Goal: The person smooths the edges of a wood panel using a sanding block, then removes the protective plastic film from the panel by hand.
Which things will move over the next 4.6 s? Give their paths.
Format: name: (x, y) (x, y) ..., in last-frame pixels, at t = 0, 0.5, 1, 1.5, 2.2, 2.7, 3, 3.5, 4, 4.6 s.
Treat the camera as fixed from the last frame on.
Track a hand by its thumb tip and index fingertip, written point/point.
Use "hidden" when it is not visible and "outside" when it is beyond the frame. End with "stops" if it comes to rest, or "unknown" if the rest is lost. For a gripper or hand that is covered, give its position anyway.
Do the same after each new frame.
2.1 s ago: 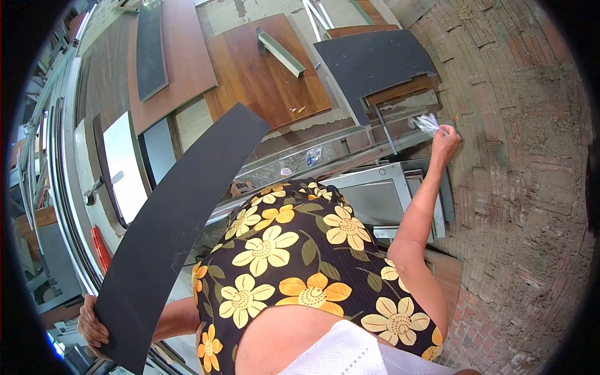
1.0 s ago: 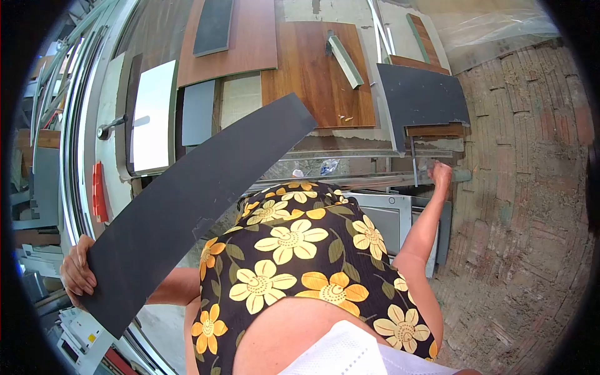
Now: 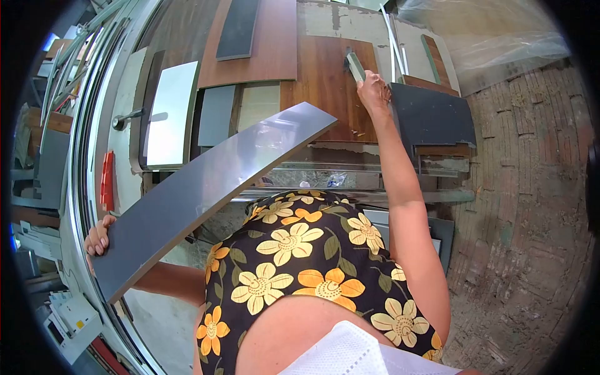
glossy dark grey wood panel: (204, 184) (197, 167) (195, 158) (201, 158) (208, 149) (195, 160) (181, 169) (202, 153) (206, 164) (229, 172)
green sanding block with metal blade: (356, 68) (343, 111) (263, 166) (276, 143) (354, 106) (275, 147) (228, 176) (289, 132) (363, 119) (365, 125)
left hand: (87, 255)/(93, 252) (85, 249)/(96, 226) (83, 247)/(102, 226) (88, 244)/(109, 229) (94, 238)/(112, 220) (89, 242)/(108, 227) (87, 242)/(108, 228) (92, 237)/(110, 228) (96, 224)/(103, 222) (80, 328)/(104, 307)
right hand: (359, 83)/(367, 76) (344, 120)/(341, 104) (270, 178)/(257, 151) (282, 158)/(277, 131) (352, 107)/(354, 95) (280, 162)/(270, 132) (242, 193)/(222, 166) (294, 147)/(289, 123) (363, 119)/(366, 104) (367, 131)/(366, 109)

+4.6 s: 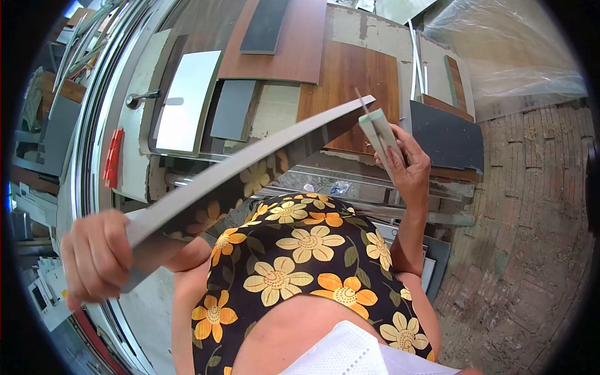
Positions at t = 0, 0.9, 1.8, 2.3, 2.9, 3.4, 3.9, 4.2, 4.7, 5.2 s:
glossy dark grey wood panel: (248, 172) (261, 185) (245, 192) (240, 189) (232, 188) (223, 189) (175, 193) (138, 240) (310, 270) outside
green sanding block with metal blade: (382, 141) (385, 140) (292, 223) (336, 172) (382, 136) (380, 120) (350, 130) (331, 140) (337, 143) (412, 107)
left hand: (76, 315)/(102, 294) (119, 352)/(129, 313) (114, 347)/(130, 313) (113, 339)/(127, 306) (106, 322)/(122, 291) (93, 304)/(113, 280) (56, 247)/(60, 181) (72, 255)/(47, 142) (91, 278)/(55, 158) unknown
right hand: (384, 148)/(387, 126) (386, 148)/(389, 130) (313, 244)/(299, 201) (337, 189)/(336, 156) (383, 137)/(384, 121) (375, 136)/(383, 113) (336, 153)/(347, 126) (316, 163)/(325, 130) (313, 149)/(337, 127) (375, 100)/(395, 94)

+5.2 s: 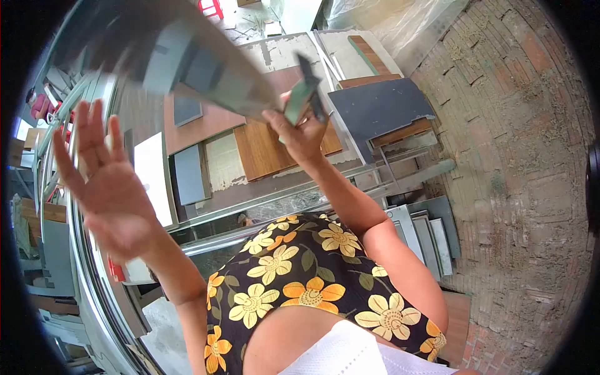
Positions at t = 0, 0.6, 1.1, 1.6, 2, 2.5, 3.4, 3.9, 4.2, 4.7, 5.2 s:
glossy dark grey wood panel: (178, 61) (358, 68) (364, 115) (372, 118) (369, 113) stops
long dark grey wood panel: (187, 105) (187, 105) (187, 105) (187, 105) (187, 105) (187, 105) (182, 89) (186, 150) (191, 176) (197, 184) (194, 182)
green sanding block with metal blade: (302, 99) (373, 101) (394, 127) (408, 128) (390, 128) (334, 141) (308, 152) (251, 176) (234, 200) (221, 216) (217, 165)
left hand: (81, 235)/(54, 128) (255, 147)/(245, 135) (300, 145)/(293, 139) (319, 131)/(311, 127) (316, 131)/(310, 130) (217, 128)/(203, 122) (196, 133)/(179, 126) (182, 229)/(181, 213) (191, 259)/(194, 240) (200, 269)/(203, 249) (191, 268)/(199, 250)
right hand: (269, 112)/(282, 98) (375, 75)/(370, 72) (401, 110)/(394, 110) (407, 112)/(403, 115) (381, 117)/(385, 119) (320, 137)/(325, 138) (297, 164)/(300, 144) (251, 187)/(238, 161) (237, 209)/(217, 193) (229, 217)/(209, 214) (224, 169)/(208, 160)

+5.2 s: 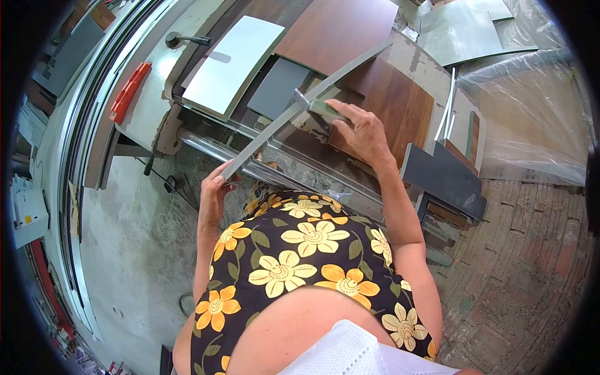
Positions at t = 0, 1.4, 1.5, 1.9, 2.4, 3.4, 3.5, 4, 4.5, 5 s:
long dark grey wood panel: (300, 105) (297, 96) (297, 95) (294, 99) (297, 93) (295, 95) (308, 102) (371, 135) (377, 104) (340, 87)
green sanding block with metal blade: (329, 112) (392, 67) (397, 65) (408, 80) (397, 94) stops
left hand: (219, 177)/(233, 161) (208, 166)/(226, 156) (208, 166)/(225, 156) (204, 162)/(223, 155) (203, 158)/(222, 153) (168, 146)/(192, 145) (175, 135)/(186, 138) (248, 58)/(247, 75) (331, 116)/(329, 113) (341, 159)/(342, 153)
right hand: (336, 122)/(332, 101) (394, 73)/(396, 59) (398, 70)/(400, 56) (405, 73)/(413, 67) (399, 86)/(407, 84) (407, 66)/(401, 60) (429, 92)/(423, 80) (466, 203)/(462, 193) (417, 174)/(418, 165) (350, 169)/(337, 163)

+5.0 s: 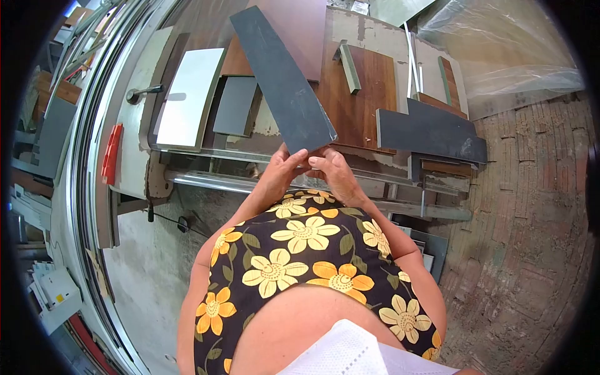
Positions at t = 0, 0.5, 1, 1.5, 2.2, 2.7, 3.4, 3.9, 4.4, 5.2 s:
long dark grey wood panel: (283, 82) (277, 90) (276, 92) (276, 93) (271, 96) (270, 100) (270, 102) (268, 92) (268, 90) (226, 98)
thin strip of clear plastic film: hidden (326, 147) (322, 144) (326, 139) (316, 138) (326, 85) (326, 130) hidden hidden (292, 135)
left hand: (303, 149)/(307, 143) (296, 155)/(299, 146) (295, 157)/(296, 149) (294, 158)/(295, 151) (286, 161)/(290, 154) (286, 170)/(286, 161) (285, 170)/(287, 164) (291, 169)/(295, 161) (293, 166)/(299, 162) (219, 170)/(216, 164)
right hand: (314, 155)/(302, 154) (323, 155)/(332, 147) (323, 148)/(326, 147) (330, 135)/(332, 135) (318, 136)/(321, 135) (339, 83)/(336, 78) (325, 128)/(330, 126) (317, 151)/(323, 151) (318, 154)/(313, 147) (295, 136)/(294, 131)

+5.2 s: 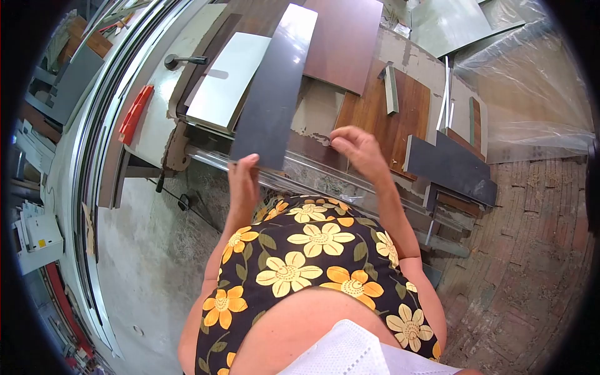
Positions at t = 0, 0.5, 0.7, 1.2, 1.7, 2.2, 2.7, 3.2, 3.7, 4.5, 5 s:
long dark grey wood panel: (275, 88) (243, 111) (245, 116) (261, 147) (267, 146) (269, 145) (274, 143) (274, 139) (271, 136) (289, 60) (429, 136)
green sanding block with metal blade: (391, 90) (391, 90) (391, 90) (391, 86) (415, 89) (316, 158) (354, 142) (403, 119) (431, 109) (360, 111) hidden
thin strip of clear plastic film: (328, 141) (350, 154) (350, 154) (350, 154) (350, 154) (350, 154) (350, 154) (350, 154) (350, 154) (350, 154) hidden
left hand: (251, 158)/(248, 150) (191, 180)/(191, 163) (186, 190)/(188, 171) (167, 208)/(174, 191) (172, 196)/(164, 180) (163, 195)/(164, 174) (166, 198)/(165, 176) (166, 196)/(163, 173) (156, 185)/(161, 171) (168, 174)/(133, 156) (333, 91)/(340, 93)
right hand: (335, 142)/(333, 138) (387, 113)/(391, 105) (395, 103)/(410, 94) (387, 101)/(398, 98) (413, 95)/(408, 88) (333, 178)/(329, 146) (364, 165)/(363, 138) (408, 132)/(407, 118) (432, 121)/(434, 113) (358, 126)/(371, 113) (411, 167)/(411, 150)

